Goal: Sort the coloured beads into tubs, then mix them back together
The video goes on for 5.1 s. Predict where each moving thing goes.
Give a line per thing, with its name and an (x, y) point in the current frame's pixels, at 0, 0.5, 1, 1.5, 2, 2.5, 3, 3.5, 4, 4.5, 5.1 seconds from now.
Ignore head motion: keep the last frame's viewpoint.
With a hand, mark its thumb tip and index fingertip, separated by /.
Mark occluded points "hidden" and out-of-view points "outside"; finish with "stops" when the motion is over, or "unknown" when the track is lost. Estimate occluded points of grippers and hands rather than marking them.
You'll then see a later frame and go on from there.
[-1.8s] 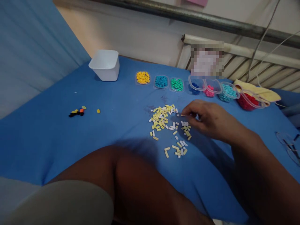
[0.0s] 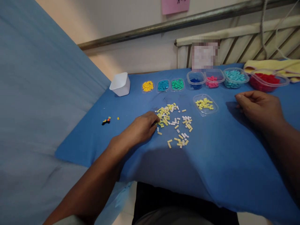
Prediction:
small bunch of pale yellow beads: hidden hidden hidden hidden (169, 121) (168, 122) (172, 124) (185, 108) (201, 91) hidden hidden
left hand: (156, 125)/(159, 125) (164, 130)/(169, 129) (168, 129)/(173, 130) (165, 126)/(167, 130) (164, 123)/(167, 128) (164, 126)/(166, 128) (172, 125)/(171, 130) (180, 112)/(183, 114) (198, 92)/(203, 88) (160, 107)/(162, 107) (168, 123)/(172, 118)
right hand: (235, 99)/(234, 100) (234, 98)/(234, 100) (234, 98)/(234, 100) (233, 98)/(233, 100) (232, 96)/(232, 100) (231, 98)/(231, 100) (230, 98)/(230, 101) (230, 97)/(230, 100) (230, 97)/(229, 100) (229, 100)/(229, 102) (228, 101)/(229, 104)

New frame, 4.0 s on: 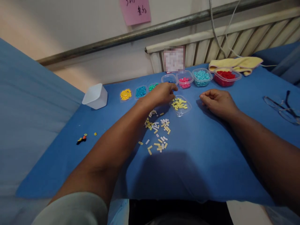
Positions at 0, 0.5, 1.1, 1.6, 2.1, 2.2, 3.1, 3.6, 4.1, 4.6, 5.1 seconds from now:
small bunch of pale yellow beads: hidden hidden hidden hidden hidden hidden hidden (150, 129) (154, 128) (157, 128) (153, 133)
left hand: (172, 97)/(177, 92) (139, 116)/(141, 117) (147, 132)/(152, 126) (142, 131)/(147, 133) (150, 135)/(153, 132) (151, 135)/(153, 133) (152, 136)/(151, 138) (149, 129)/(151, 132) (149, 136)/(150, 140) (153, 128)/(156, 130) (150, 133)/(154, 135)

